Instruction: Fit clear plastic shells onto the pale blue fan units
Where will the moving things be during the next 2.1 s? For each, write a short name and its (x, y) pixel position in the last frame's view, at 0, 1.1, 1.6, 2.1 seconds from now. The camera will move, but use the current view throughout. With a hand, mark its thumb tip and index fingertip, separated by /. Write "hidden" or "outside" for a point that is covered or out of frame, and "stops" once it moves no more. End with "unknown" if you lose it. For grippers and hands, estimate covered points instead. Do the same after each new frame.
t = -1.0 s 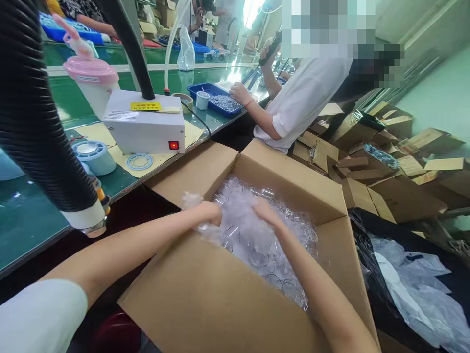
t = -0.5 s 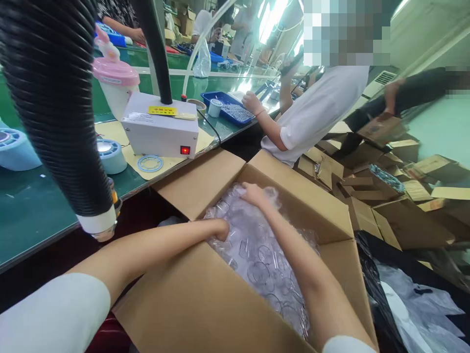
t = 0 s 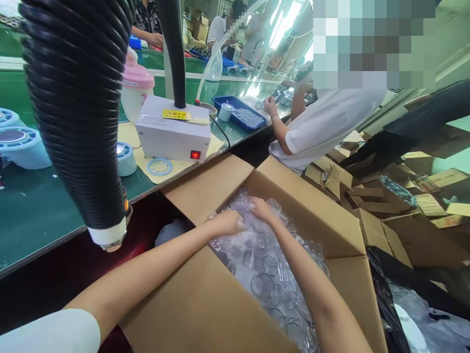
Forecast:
thin translucent plastic liner: (242, 224) (241, 239) (237, 242) (280, 242)

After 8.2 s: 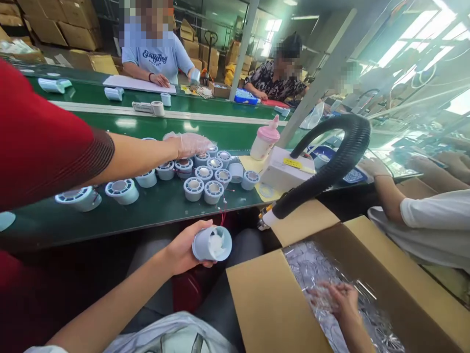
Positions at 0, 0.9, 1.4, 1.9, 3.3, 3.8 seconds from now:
pale blue fan unit: hidden (211, 285) (257, 283) (288, 279) (258, 231) (255, 242)
clear plastic shell: (323, 298) (237, 268) (279, 285) (294, 282) (263, 234) (261, 247)
right hand: (322, 283)/(331, 287) (240, 281)/(240, 291) (281, 291)/(277, 302) (309, 276)/(309, 291) (264, 250)/(269, 235) (277, 243)/(267, 244)

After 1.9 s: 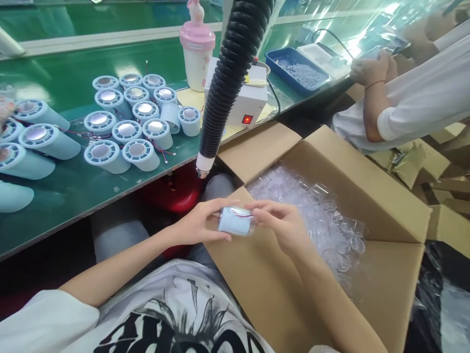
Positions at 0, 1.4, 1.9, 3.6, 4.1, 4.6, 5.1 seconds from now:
pale blue fan unit: (235, 221) (202, 185) (195, 200) (183, 234) (163, 222) (178, 229) (184, 226)
clear plastic shell: (241, 221) (208, 187) (203, 202) hidden hidden hidden hidden
clear plastic shell: hidden hidden hidden hidden (298, 180) (203, 209) (192, 224)
left hand: (233, 240)/(240, 203) (199, 189)/(200, 170) (189, 206)/(190, 185) (189, 211)/(196, 219) (163, 202)/(172, 209) (187, 232)/(188, 220) (187, 246)/(196, 206)
right hand: (251, 212)/(253, 224) (208, 203)/(217, 184) (217, 192)/(209, 196) (350, 239)/(352, 233) (288, 179)/(291, 181) (206, 223)/(195, 224) (201, 214)/(201, 228)

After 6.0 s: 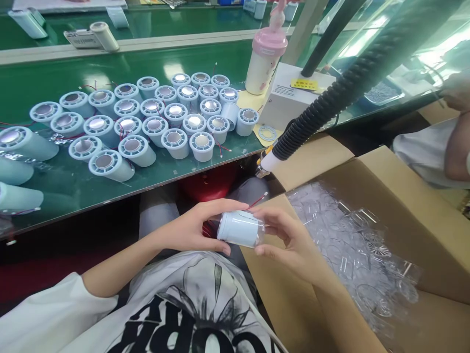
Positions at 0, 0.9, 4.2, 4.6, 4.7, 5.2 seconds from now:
pale blue fan unit: (238, 228) (232, 231) (143, 52) stops
pale blue fan unit: (228, 115) (228, 115) (225, 71) (182, 176) (180, 197) (162, 236)
clear plastic shell: (245, 229) (240, 232) (140, 53) stops
clear plastic shell: hidden hidden hidden hidden (262, 217) (206, 220)
left hand: (228, 256)/(248, 207) (220, 255)/(242, 212) (237, 95)/(228, 59) (176, 160)/(204, 168) (172, 183)/(200, 184) (170, 231)/(193, 198)
right hand: (253, 248)/(253, 216) (255, 210)/(244, 228) unknown

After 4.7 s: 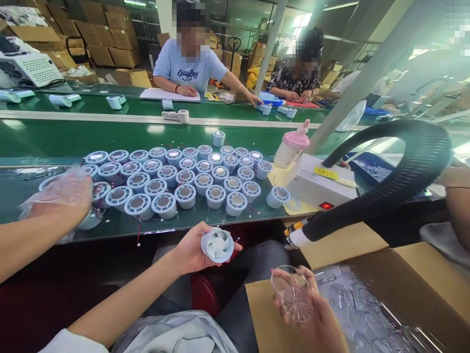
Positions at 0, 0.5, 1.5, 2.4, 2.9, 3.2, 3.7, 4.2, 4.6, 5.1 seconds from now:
pale blue fan unit: (217, 245) (199, 282) (202, 282) (215, 274) (219, 274) (218, 285) (229, 274) (288, 252) (285, 253) (272, 283)
clear plastic shell: (292, 293) (236, 276) (228, 286) (224, 277) (222, 276) (222, 286) (233, 279) (292, 259) (291, 259) (280, 288)
left hand: (213, 229)/(233, 236) (208, 279)/(225, 248) (202, 308)/(227, 250) (215, 307)/(228, 259) (214, 294)/(227, 254) (205, 320)/(229, 259) (221, 298)/(237, 248) (287, 251)/(288, 237) (274, 259)/(276, 235) (252, 306)/(272, 257)
right hand: (312, 281)/(294, 275) (232, 295)/(224, 266) (218, 299)/(221, 297) (227, 273)/(231, 290) (230, 299)/(226, 273) (228, 314)/(232, 275) (235, 308)/(247, 269) (281, 268)/(293, 258) (276, 275)/(291, 254) (275, 318)/(287, 287)

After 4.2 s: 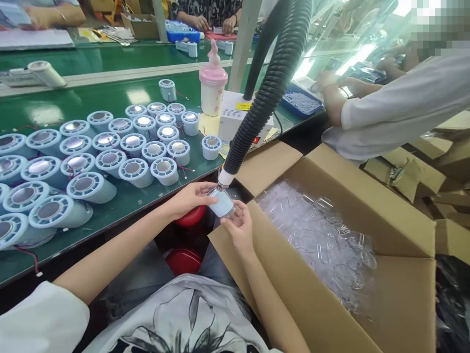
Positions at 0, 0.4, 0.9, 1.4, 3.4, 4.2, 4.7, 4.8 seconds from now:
pale blue fan unit: (220, 202) (217, 203) (195, 241) (178, 264) (175, 259) (42, 103) (44, 110) (44, 110)
pale blue fan unit: (136, 173) (136, 173) (136, 173) (136, 173) (136, 173) (136, 173) (141, 177) (139, 185)
clear plastic shell: (224, 206) (221, 206) (201, 242) (185, 264) (180, 260) (44, 106) (46, 113) (46, 113)
clear plastic shell: hidden hidden hidden hidden hidden hidden (269, 212) (250, 223)
left hand: (220, 201)/(223, 188) (209, 214)/(211, 191) (190, 267)/(199, 216) (179, 292)/(202, 233) (171, 263)/(189, 230) (78, 97)/(72, 102) (149, 188)/(141, 171) (145, 192)/(136, 179)
right hand: (221, 217)/(232, 202) (216, 225)/(227, 201) (214, 263)/(217, 234) (210, 265)/(208, 238) (198, 261)/(191, 238) unknown

